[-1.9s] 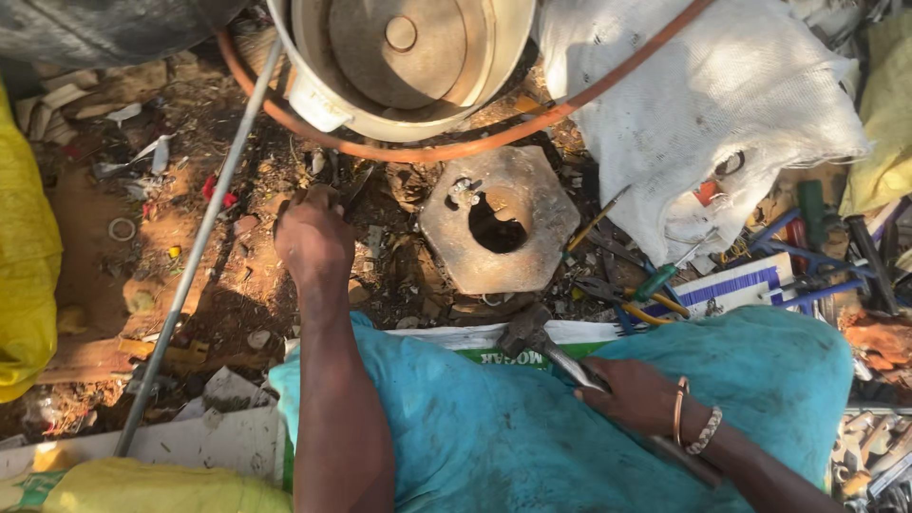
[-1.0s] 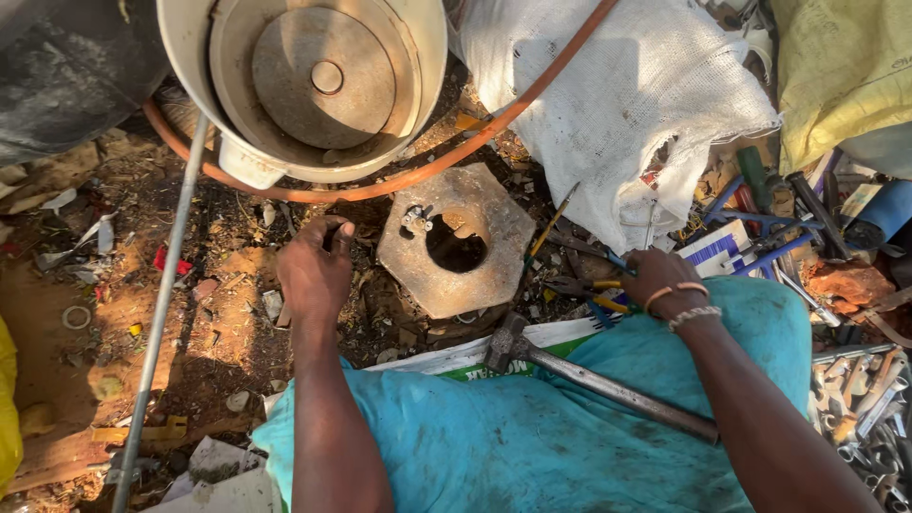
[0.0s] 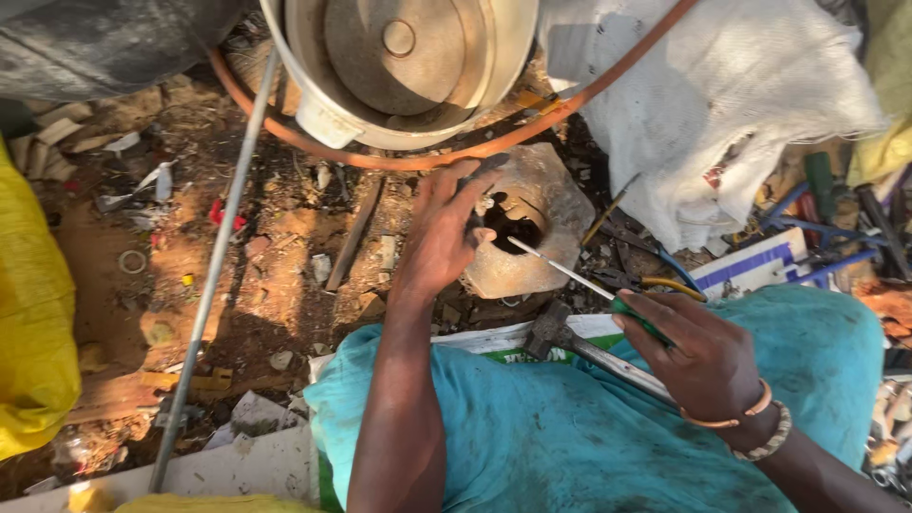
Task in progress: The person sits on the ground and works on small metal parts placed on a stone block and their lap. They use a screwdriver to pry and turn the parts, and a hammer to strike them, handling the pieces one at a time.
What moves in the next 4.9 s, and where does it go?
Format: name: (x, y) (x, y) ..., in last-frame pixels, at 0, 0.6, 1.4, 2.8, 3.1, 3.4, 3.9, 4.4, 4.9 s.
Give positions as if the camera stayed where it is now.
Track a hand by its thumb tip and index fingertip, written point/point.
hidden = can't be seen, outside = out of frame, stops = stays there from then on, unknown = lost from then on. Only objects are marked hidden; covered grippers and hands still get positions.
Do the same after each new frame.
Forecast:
green-handled screwdriver: (587, 284) (579, 228) (575, 219) (570, 194) (562, 207) (564, 212) (575, 213) (559, 196) (568, 190)
small metal and black plastic part: (482, 207) (483, 190) (489, 187) (488, 191) (487, 188) (494, 197) (504, 201) (492, 184) (493, 187)
left hand: (485, 236)/(498, 178) (486, 233)/(508, 201) (492, 229)/(510, 199) (481, 202)/(489, 177) (482, 205)/(489, 180) (479, 204)/(490, 179) (479, 205)/(496, 185) (487, 198)/(488, 172) (485, 196)/(489, 171)
right hand: (620, 321)/(624, 289) (600, 261)/(595, 231) (598, 249)/(596, 219) (583, 211)/(587, 196) (578, 219)/(581, 205) (581, 226)/(584, 215) (615, 226)/(591, 202) (559, 208)/(572, 204) (579, 212)/(584, 184)

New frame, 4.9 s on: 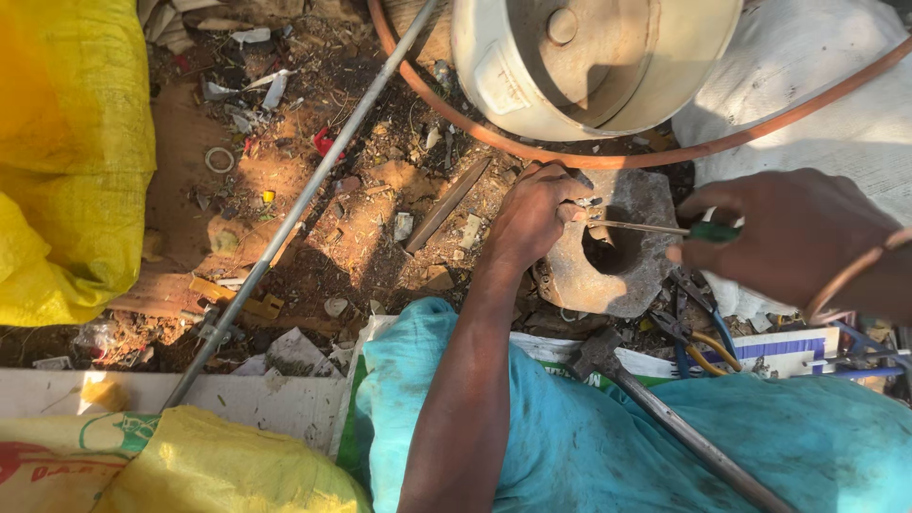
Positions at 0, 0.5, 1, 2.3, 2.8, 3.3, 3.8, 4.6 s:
green-handled screwdriver: (673, 231) (665, 222) (669, 211) (670, 236) (663, 221) (668, 221) (672, 213) (675, 213)
small metal and black plastic part: (587, 204) (582, 203) (577, 200) (606, 193) (584, 209) (579, 202) stops
left hand: (578, 210)/(590, 188) (574, 212)/(585, 187) (573, 210)/(582, 187) (602, 233)/(619, 212) (600, 232)/(594, 195) (568, 231)/(574, 203) stops
right hand: (692, 256)/(697, 230) (699, 246)/(705, 222) (700, 226)/(706, 185) (693, 258)/(691, 225) (619, 228)/(639, 211) (620, 222)/(645, 202) (624, 222)/(646, 203) (613, 213)/(633, 196)

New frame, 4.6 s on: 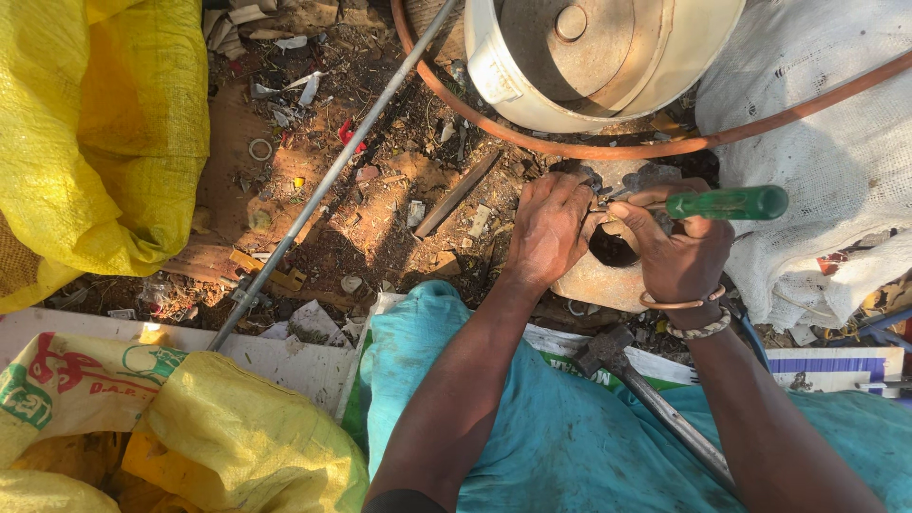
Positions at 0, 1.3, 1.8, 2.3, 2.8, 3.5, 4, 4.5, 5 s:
green-handled screwdriver: (684, 205) (840, 413) (795, 388) (789, 370) (819, 387) (723, 266) (694, 184) (700, 167) (673, 133)
small metal and black plastic part: (598, 195) (579, 189) (588, 202) (588, 202) (581, 192) (586, 184) stops
left hand: (587, 228)/(589, 192) (576, 212)/(569, 190) (439, 275)/(434, 257) (407, 401)/(396, 386) (600, 209)/(560, 183) (611, 206)/(577, 168) (623, 209)/(605, 167) (621, 213)/(607, 176) (614, 211)/(582, 173)
right hand: (619, 204)/(640, 188) (762, 411)/(767, 392) (726, 392)/(757, 362) (811, 368)/(779, 349) (792, 390)/(794, 362) (745, 297)/(761, 270) (716, 201)/(727, 178) (722, 182)/(720, 160) (706, 46)/(708, 77)

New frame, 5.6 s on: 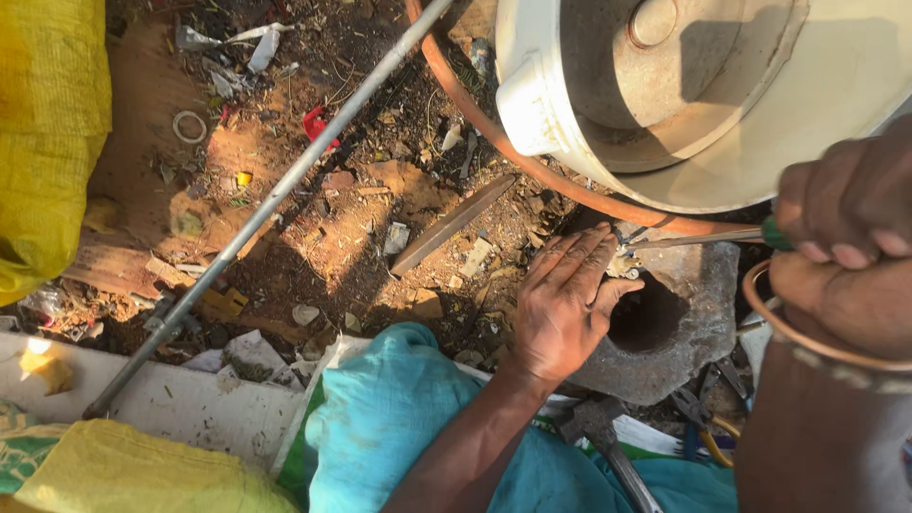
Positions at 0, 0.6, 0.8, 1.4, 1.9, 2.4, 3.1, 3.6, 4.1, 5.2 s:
green-handled screwdriver: (748, 234) (790, 286) (781, 286) (811, 296) (812, 281) (798, 279) (789, 270) (784, 339) (759, 297) (770, 359)
small metal and black plastic part: (624, 254) (634, 257) (633, 259) (636, 263) (638, 261) (624, 273) (632, 269) stops
left hand: (625, 288)/(611, 240) (619, 276)/(623, 222) (626, 285)/(624, 224) (606, 273)/(644, 241) (626, 270)/(663, 235) (624, 270)/(663, 252) (634, 259)/(639, 227) (634, 268)/(655, 243) (629, 258)/(651, 238) (505, 201)/(492, 170)
right hand: outside/(903, 230) (856, 293)/(853, 264) (827, 307)/(839, 284) (856, 304)/(860, 292) (838, 303)/(853, 284) (834, 296)/(844, 276) (836, 268)/(821, 264) (800, 362)/(800, 348) (824, 400)/(797, 342) (782, 422)/(797, 388)

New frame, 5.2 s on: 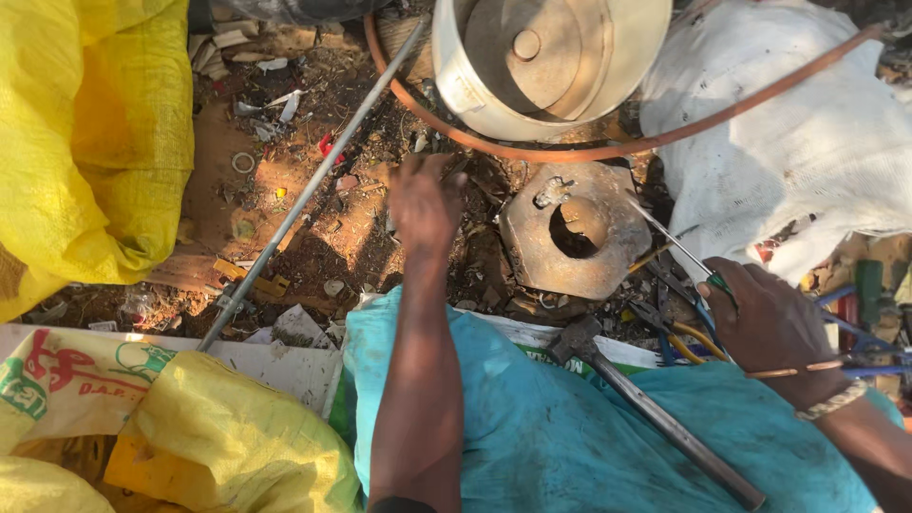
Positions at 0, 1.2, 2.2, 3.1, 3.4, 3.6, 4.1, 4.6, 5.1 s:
hammer with metal handle: (648, 412) (598, 372) (763, 343) (632, 417) stops
green-handled screwdriver: (687, 254) (713, 290) (713, 290) (713, 290) (713, 290) (713, 290) (713, 290) (705, 298) (755, 297)
flat rusty chisel: hidden (536, 190) (542, 186) (466, 244) (469, 244) (476, 248) (470, 260) (429, 262) (383, 206)
thin tool with yellow shaft and green grip: (644, 261) (644, 261) (644, 261) (644, 261) (667, 246) (664, 281) (654, 297) (612, 318) (612, 318)
left hand: (464, 179)/(450, 160) (487, 188)/(507, 170) (503, 187)/(520, 165) (430, 238)/(443, 228) (432, 242)/(445, 230) (447, 258)/(457, 241) (448, 275)/(456, 254) (411, 273)/(412, 255) (468, 185)/(467, 162)
right hand: (707, 292)/(710, 266) (593, 383)/(601, 357) (723, 305)/(771, 287) (623, 356)/(619, 340) (621, 262)/(627, 254) (636, 298)/(655, 289) (644, 321)/(657, 303) (692, 308)/(701, 298) (765, 311)/(769, 294)

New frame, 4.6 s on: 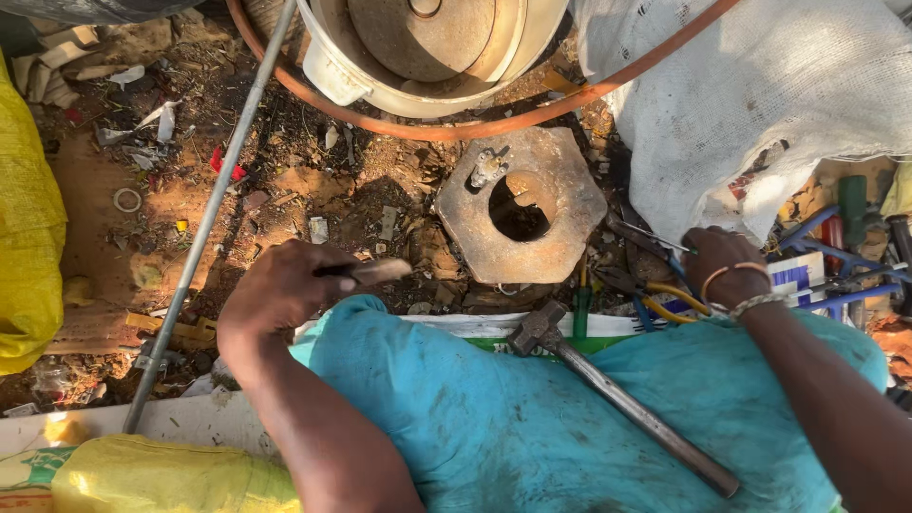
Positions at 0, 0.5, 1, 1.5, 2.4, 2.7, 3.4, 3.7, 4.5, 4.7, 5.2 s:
green-handled screwdriver: (677, 248) (731, 235) (593, 195) (597, 174) (595, 174) (578, 173) (609, 166) (604, 176) (617, 189) (622, 203) (595, 181)
flat rusty chisel: (362, 271) (293, 226) stops
left hand: (353, 281)/(352, 259) (392, 173)/(384, 147) (498, 207)/(531, 173) (502, 206)/(536, 173) (498, 181)/(519, 149) (491, 180)/(507, 140) (504, 175)/(509, 145) (504, 174)/(507, 144) (499, 174)/(504, 148) (503, 182)/(506, 156) (500, 169)/(502, 145)
right hand: (665, 258)/(674, 245) (743, 248)/(746, 228) (631, 228)/(623, 198) (635, 198)/(629, 175) (671, 208)/(622, 171) (665, 209)/(608, 171) (644, 163)/(650, 159) (631, 204)/(628, 167) (641, 203)/(646, 193) (658, 214)/(657, 203) (629, 210)/(633, 180)

